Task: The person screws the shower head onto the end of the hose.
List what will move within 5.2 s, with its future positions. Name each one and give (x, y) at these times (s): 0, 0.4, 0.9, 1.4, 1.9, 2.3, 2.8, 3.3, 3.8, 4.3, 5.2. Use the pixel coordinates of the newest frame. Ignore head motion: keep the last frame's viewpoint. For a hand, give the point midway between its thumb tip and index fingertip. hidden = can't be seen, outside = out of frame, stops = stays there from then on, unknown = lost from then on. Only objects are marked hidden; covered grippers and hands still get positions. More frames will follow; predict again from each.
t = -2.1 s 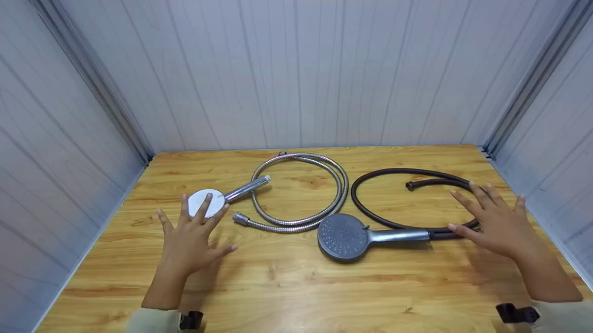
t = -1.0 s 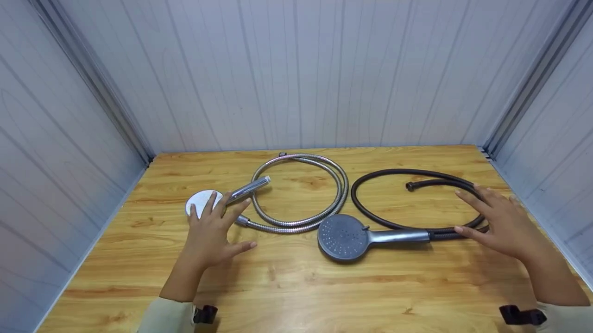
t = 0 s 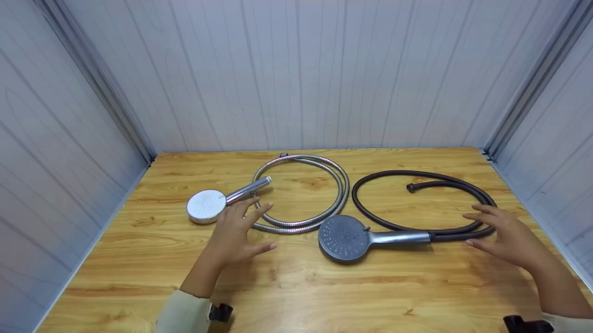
left hand: (271, 222) (282, 224) (299, 231) (321, 237) (342, 242) (357, 241) (372, 241) (380, 241) (381, 238) (377, 236) (369, 233)
right hand: (462, 229) (461, 233) (457, 237) (456, 238) (455, 238) (450, 239) (445, 239) (440, 239) (439, 240) (437, 240) (427, 242)

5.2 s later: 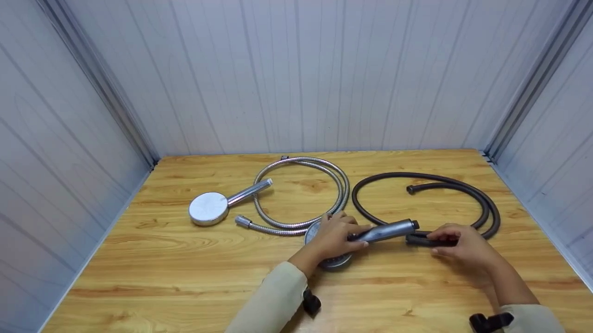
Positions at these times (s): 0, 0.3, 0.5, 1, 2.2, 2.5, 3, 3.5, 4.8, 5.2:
right hand: (426, 243) (425, 248) (425, 249) (428, 245) (429, 228) (428, 230) (422, 232) stops

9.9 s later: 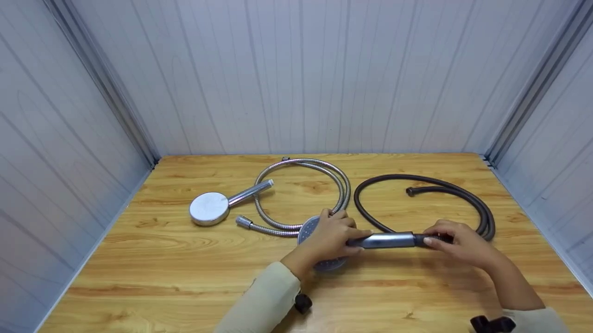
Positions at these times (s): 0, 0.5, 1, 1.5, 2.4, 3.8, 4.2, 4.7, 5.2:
large grey shower head: (354, 242) (354, 243) (353, 243) (354, 243) (354, 243) (355, 243) (356, 244) (363, 244) (373, 246)
left hand: (365, 240) (366, 241) (366, 241) (366, 241) (365, 242) (366, 241) (367, 241) (373, 241) (383, 244)
right hand: (420, 238) (421, 240) (420, 238) (422, 240) (420, 240) (417, 239) (418, 240) (428, 240) (440, 244)

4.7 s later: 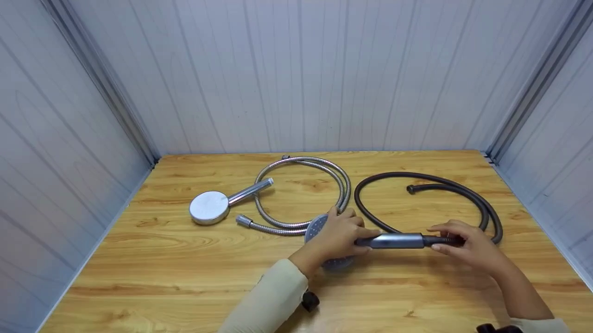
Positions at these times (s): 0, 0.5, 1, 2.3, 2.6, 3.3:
large grey shower head: (363, 242) (373, 245) (381, 248) (389, 250) stops
left hand: (373, 239) (383, 242) (393, 248) (403, 249) (399, 243) (364, 226)
right hand: (428, 238) (440, 242) (450, 246) (451, 252) (445, 245) (398, 226)

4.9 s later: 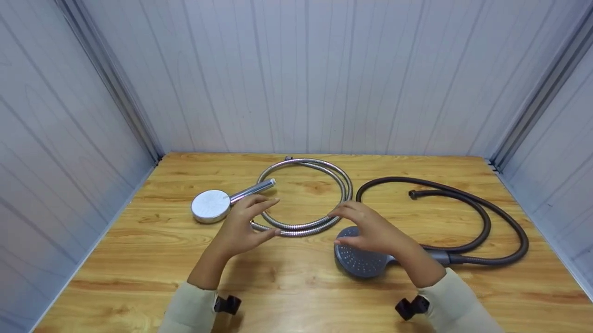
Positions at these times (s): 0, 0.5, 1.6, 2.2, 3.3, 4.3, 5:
white and chrome shower head: (231, 200) (231, 200) (231, 200) (230, 199) (219, 212) (213, 216) (213, 217)
left hand: (277, 214) (261, 210) (240, 195) (238, 196) (225, 206) stops
right hand: (328, 228) (307, 234) (280, 236) (280, 237) (271, 234) (279, 239) (272, 243)

